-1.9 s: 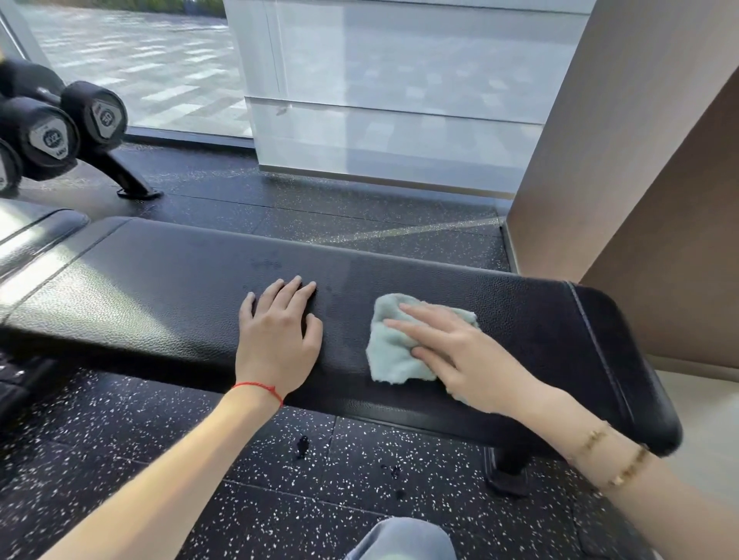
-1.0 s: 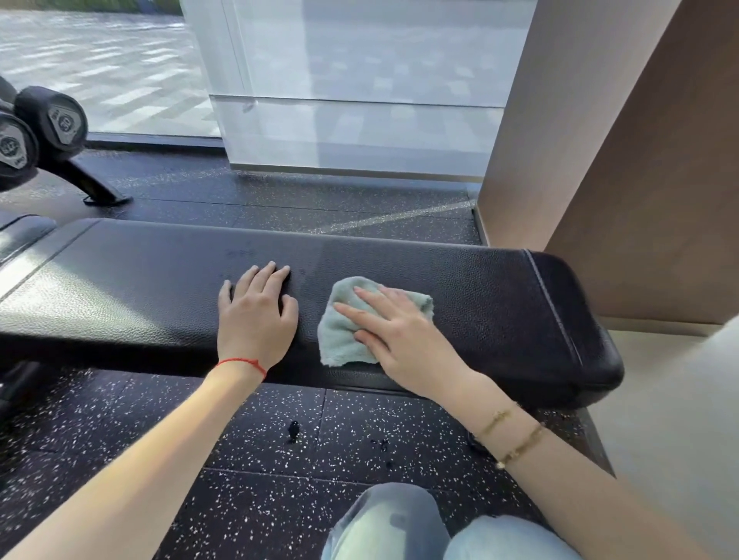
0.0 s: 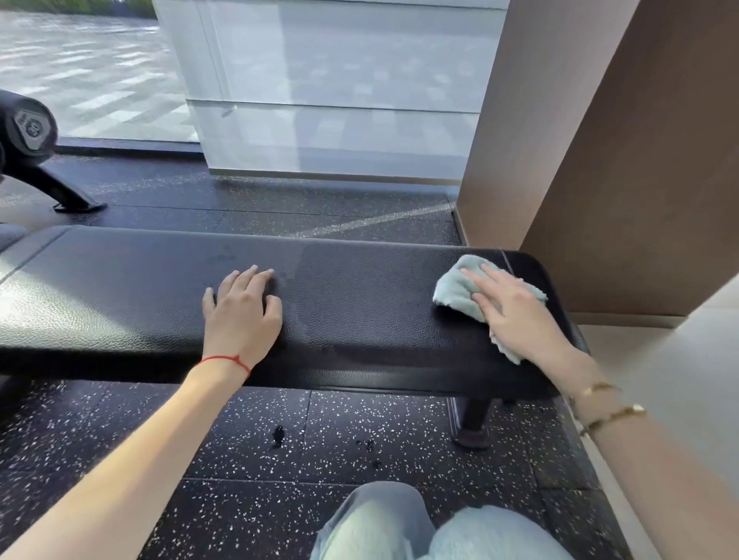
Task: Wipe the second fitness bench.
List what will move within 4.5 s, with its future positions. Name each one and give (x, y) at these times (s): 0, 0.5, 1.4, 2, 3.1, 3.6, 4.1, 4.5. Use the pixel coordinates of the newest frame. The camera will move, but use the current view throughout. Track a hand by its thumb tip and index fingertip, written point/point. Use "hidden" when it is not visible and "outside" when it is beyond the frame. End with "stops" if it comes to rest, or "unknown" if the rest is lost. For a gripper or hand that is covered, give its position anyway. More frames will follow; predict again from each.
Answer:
light green cleaning cloth: (479, 293) (509, 340) (420, 254) (319, 244) (270, 253) (290, 263) (290, 321) (249, 326)
left hand: (268, 295)/(269, 270) (380, 310)/(378, 281) (378, 309)/(373, 284) (203, 283)/(193, 259) (167, 299)/(152, 271) stops
right hand: (474, 294)/(463, 267) (510, 342)/(496, 308) (418, 259)/(402, 237) (313, 246)/(296, 229) (266, 256)/(248, 238) (288, 264)/(267, 247) (297, 327)/(264, 314) (251, 333)/(219, 320)

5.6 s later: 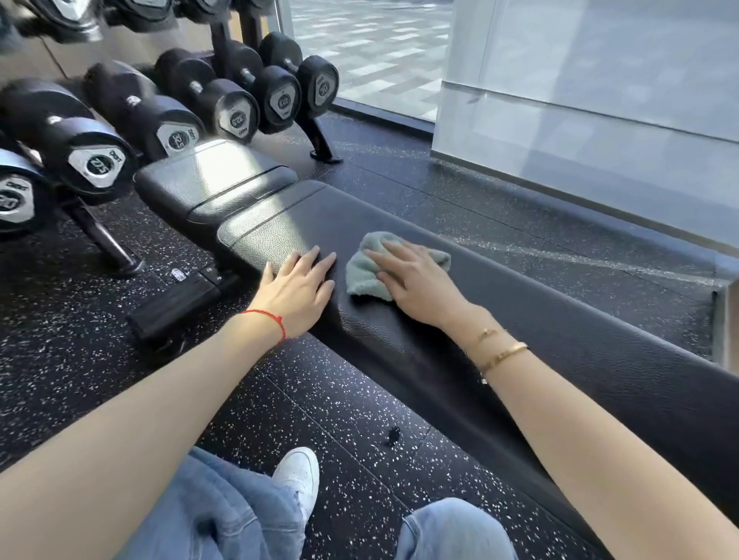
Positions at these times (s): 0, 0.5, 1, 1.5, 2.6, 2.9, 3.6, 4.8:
light green cleaning cloth: (387, 266) (393, 249) (443, 261) (518, 340) (458, 355) (432, 287) (309, 261) (296, 217)
left hand: (331, 279)/(333, 249) (327, 279)/(330, 248) (327, 280)/(329, 250) (374, 291)/(380, 259) (360, 303)/(362, 270) (310, 284)/(312, 254) (267, 213)/(273, 187) (262, 214)/(267, 199)
right hand: (380, 271)/(369, 249) (386, 252)/(377, 231) (438, 263)/(430, 238) (517, 345)/(497, 312) (457, 365)/(433, 335) (429, 291)/(419, 263) (305, 267)/(296, 243) (292, 224)/(281, 203)

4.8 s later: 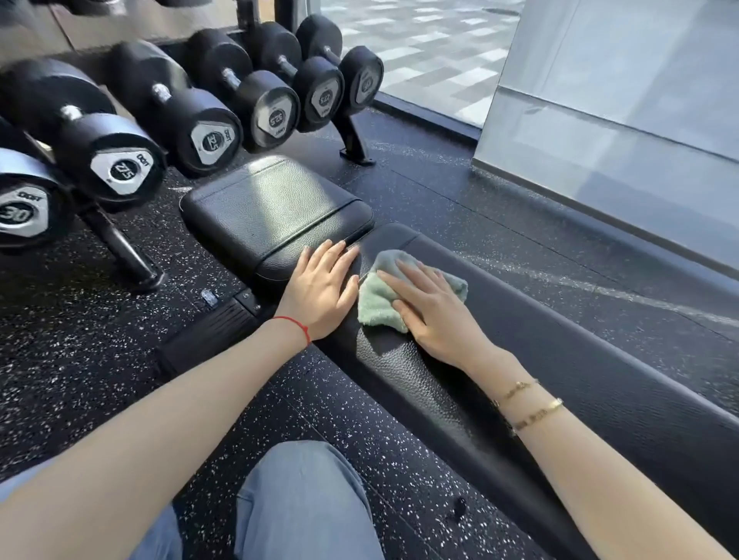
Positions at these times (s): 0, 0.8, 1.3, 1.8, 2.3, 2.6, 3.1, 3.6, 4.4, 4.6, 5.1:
light green cleaning cloth: (401, 290) (377, 288) (369, 335) (384, 339) (401, 260) (304, 224) (304, 193) (287, 176) (220, 190) (234, 211) (253, 191)
left hand: (354, 279)/(351, 253) (277, 264)/(283, 233) (287, 267)/(291, 236) (326, 280)/(335, 255) (303, 257)/(308, 225) (241, 232)/(240, 204) (218, 226)/(217, 200) (206, 216)/(205, 191) (180, 214)/(177, 190) (184, 210)/(183, 187) (197, 218)/(195, 194)
right hand: (397, 300)/(381, 270) (379, 296)/(366, 264) (368, 353)/(350, 315) (382, 357)/(366, 319) (397, 264)/(391, 238) (297, 234)/(291, 207) (299, 198)/(293, 175) (284, 178)/(280, 156) (215, 197)/(206, 182) (235, 217)/(221, 201) (255, 198)/(243, 177)

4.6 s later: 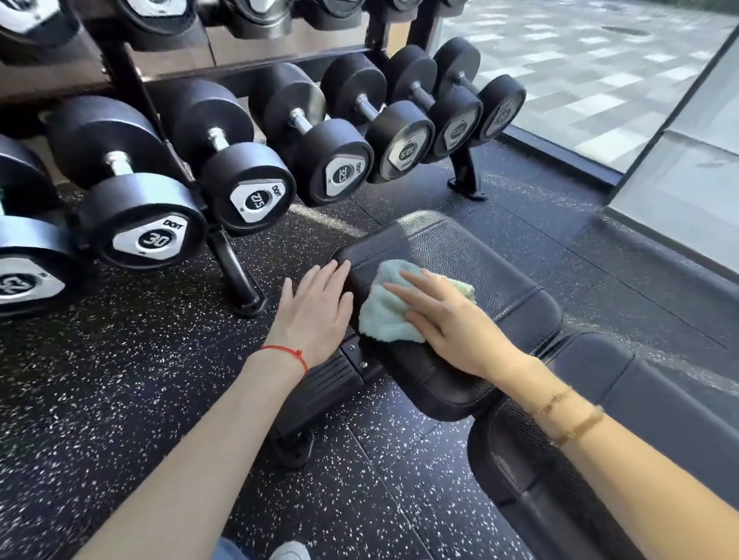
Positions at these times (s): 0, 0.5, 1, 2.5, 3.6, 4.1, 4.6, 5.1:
light green cleaning cloth: (404, 300) (419, 269) (446, 351) (433, 245) (508, 307) (405, 255) (424, 301) (466, 277)
left hand: (345, 289)/(343, 257) (356, 298)/(353, 264) (375, 301)/(365, 265) (357, 304)/(356, 269) (383, 311)/(380, 275) (374, 306)/(367, 267) (372, 306)/(365, 268) (380, 306)/(365, 269)
right hand: (406, 310)/(390, 284) (420, 279)/(408, 249) (445, 366)/(427, 327) (436, 257)/(425, 227) (505, 303)/(499, 269) (401, 264)/(388, 237) (424, 313)/(407, 279) (461, 285)/(454, 251)

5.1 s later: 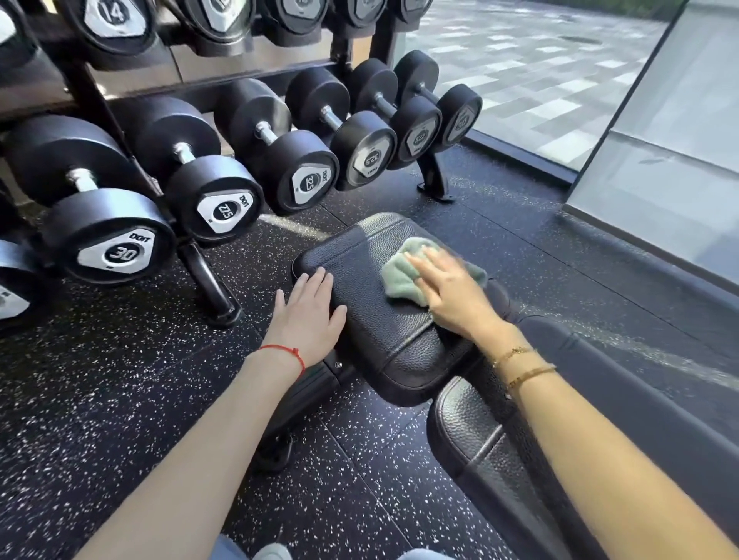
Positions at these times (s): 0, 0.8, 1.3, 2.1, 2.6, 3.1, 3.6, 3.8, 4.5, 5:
light green cleaning cloth: (421, 271) (370, 259) (405, 319) (462, 390) (525, 416) (654, 447) outside outside outside outside
left hand: (340, 302)/(326, 269) (333, 310)/(327, 270) (351, 307)/(344, 269) (398, 345)/(396, 304) (453, 375)/(450, 329) (570, 473)/(558, 412) (622, 519)/(609, 447) (629, 524)/(608, 450) (618, 519)/(603, 454) (625, 528)/(609, 455)
right hand: (417, 278)/(409, 248) (370, 268)/(356, 245) (405, 332)/(390, 302) (460, 407)/(439, 367) (519, 428)/(504, 382) (650, 446)/(640, 400) outside outside outside outside

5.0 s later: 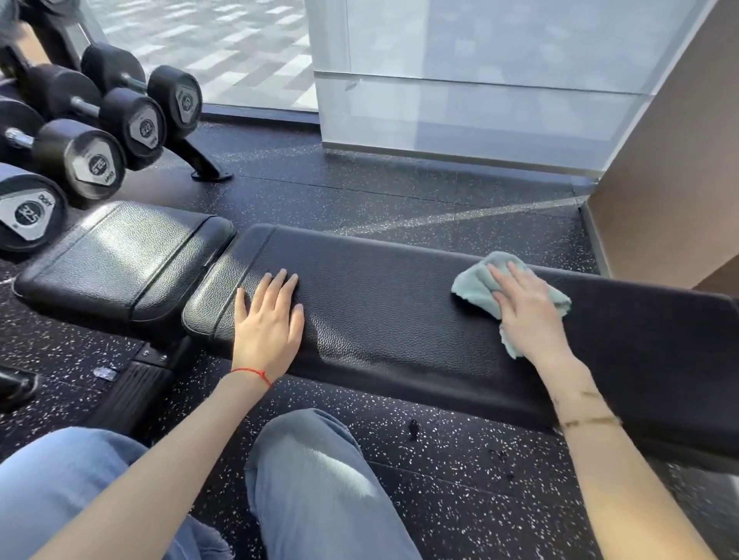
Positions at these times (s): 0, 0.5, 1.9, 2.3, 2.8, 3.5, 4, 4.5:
light green cleaning cloth: (500, 292) (479, 337) (276, 249) (200, 280) (175, 280) (231, 275) (253, 308) (302, 306)
left hand: (298, 305)/(293, 276) (299, 307)/(294, 277) (172, 307)/(166, 280) (125, 303)/(112, 273) (111, 298)/(98, 270) (118, 297)/(103, 272) (179, 292)/(174, 264) (246, 283)/(243, 256)
right hand: (498, 295)/(491, 268) (481, 347)/(460, 312) (273, 252)/(261, 233) (209, 286)/(182, 264) (186, 288)/(151, 266) (241, 279)/(209, 260) (260, 319)/(230, 298) (300, 313)/(279, 289)

